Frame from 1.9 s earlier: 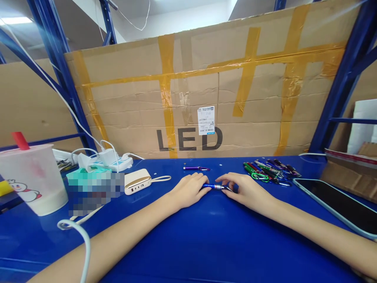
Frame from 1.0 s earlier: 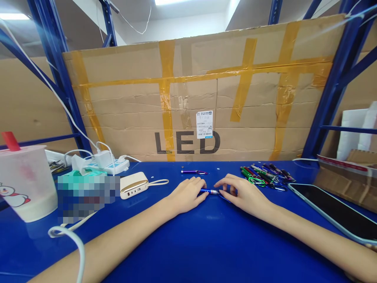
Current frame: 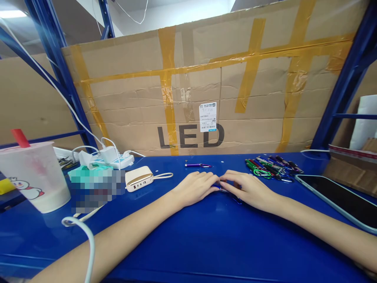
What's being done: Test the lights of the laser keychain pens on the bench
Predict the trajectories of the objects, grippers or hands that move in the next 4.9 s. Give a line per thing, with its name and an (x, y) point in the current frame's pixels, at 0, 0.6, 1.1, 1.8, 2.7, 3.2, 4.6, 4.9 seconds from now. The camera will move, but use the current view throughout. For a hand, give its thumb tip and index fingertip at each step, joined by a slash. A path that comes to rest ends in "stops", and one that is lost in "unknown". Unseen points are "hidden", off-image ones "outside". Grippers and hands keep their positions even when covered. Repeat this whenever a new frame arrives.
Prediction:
blue laser keychain pen: (219, 186) (219, 187) (220, 182) (219, 183) (221, 178) (220, 180) (227, 189) (226, 184)
left hand: (220, 189)/(216, 184) (218, 189)/(212, 184) (216, 183)/(213, 181) (212, 178)/(213, 178) (194, 160)/(209, 164) (195, 160)/(210, 166) (198, 162)/(207, 168) (198, 161)/(208, 168)
right hand: (222, 183)/(216, 185) (224, 188)/(221, 187) (223, 181)/(216, 179) (222, 182)/(213, 182) (223, 177)/(214, 176) (222, 180)/(213, 178) (219, 195)/(216, 191) (220, 181)/(216, 187)

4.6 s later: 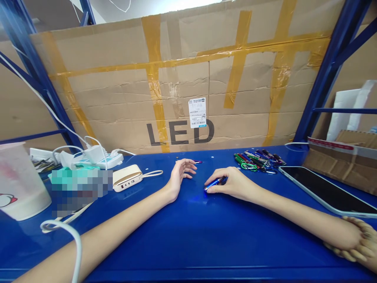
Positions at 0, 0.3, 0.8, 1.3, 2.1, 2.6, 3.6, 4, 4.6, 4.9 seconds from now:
blue laser keychain pen: (214, 183) (213, 179) (211, 179) (211, 176) (213, 176) (212, 174) (212, 177) stops
right hand: (206, 190)/(204, 186) (207, 177)/(205, 182) (206, 181)/(200, 177) (207, 178)/(201, 176) (207, 177)/(202, 178) (207, 176)/(202, 174) (208, 176)/(203, 177) (207, 177)/(203, 179) (206, 179)/(202, 176) (206, 183)/(204, 179)

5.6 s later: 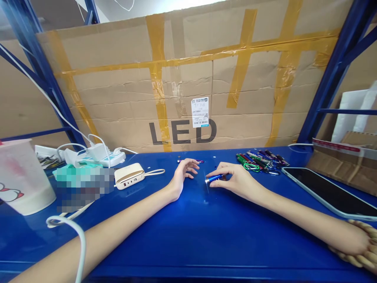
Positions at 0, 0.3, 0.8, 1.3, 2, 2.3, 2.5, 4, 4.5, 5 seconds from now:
left hand: (190, 158)/(199, 164) (189, 158)/(199, 164) (188, 158)/(197, 163) (187, 159)/(197, 163) (187, 158)/(197, 163) (187, 158)/(197, 163) (187, 159)/(198, 163) (186, 167)/(191, 164) (185, 171)/(188, 164) (186, 172)/(186, 166)
right hand: (208, 184)/(206, 178) (209, 180)/(203, 175) (209, 180)/(205, 175) (209, 178)/(204, 175) (212, 175)/(202, 171) (213, 175)/(203, 173) (211, 178)/(203, 175) (221, 176)/(216, 176) (242, 166)/(240, 166) (226, 173)/(219, 170)

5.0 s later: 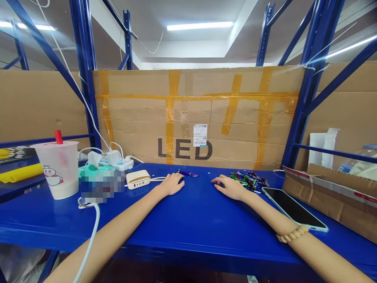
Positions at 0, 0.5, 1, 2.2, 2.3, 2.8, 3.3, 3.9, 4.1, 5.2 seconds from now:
purple laser keychain pen: (186, 173) (186, 173) (186, 173) (185, 173) (184, 173) (186, 173) (190, 177) stops
left hand: (185, 181)/(185, 177) (185, 181)/(184, 177) (185, 182)/(183, 179) (180, 176)/(182, 174) (179, 174)/(181, 173) (177, 172)/(180, 168) (186, 176)/(190, 177) (186, 176)/(189, 178) (185, 177)/(188, 179) (186, 173)/(185, 177)
right hand: (216, 185)/(211, 183) (215, 185)/(211, 183) (215, 181)/(215, 182) (191, 173)/(188, 168) (188, 173)/(187, 169) (192, 173)/(189, 171) (196, 177)/(193, 177) (192, 179)/(192, 179) (190, 180)/(192, 179) (191, 176)/(192, 178)

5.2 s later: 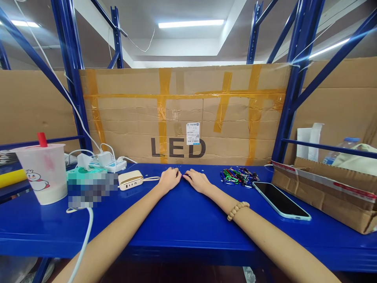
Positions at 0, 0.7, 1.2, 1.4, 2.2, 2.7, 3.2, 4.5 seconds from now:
left hand: (179, 171)/(178, 176) (174, 163)/(181, 167) stops

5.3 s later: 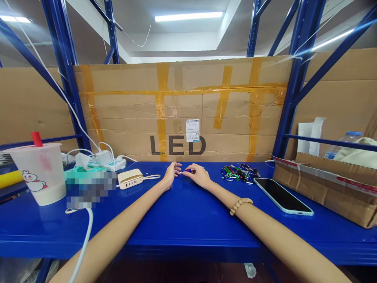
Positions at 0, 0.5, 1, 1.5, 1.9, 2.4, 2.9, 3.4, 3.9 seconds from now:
left hand: (175, 162)/(181, 166) (175, 162)/(181, 166) (175, 162)/(182, 166) (174, 163)/(179, 166) (184, 175)/(184, 177) stops
right hand: (182, 172)/(184, 172) (183, 171)/(184, 171) (182, 172)/(183, 172) (188, 173)/(188, 172) (208, 170)/(211, 167) (213, 170)/(221, 164) (218, 168)/(231, 165) (209, 169)/(210, 169) (208, 169)/(213, 169)

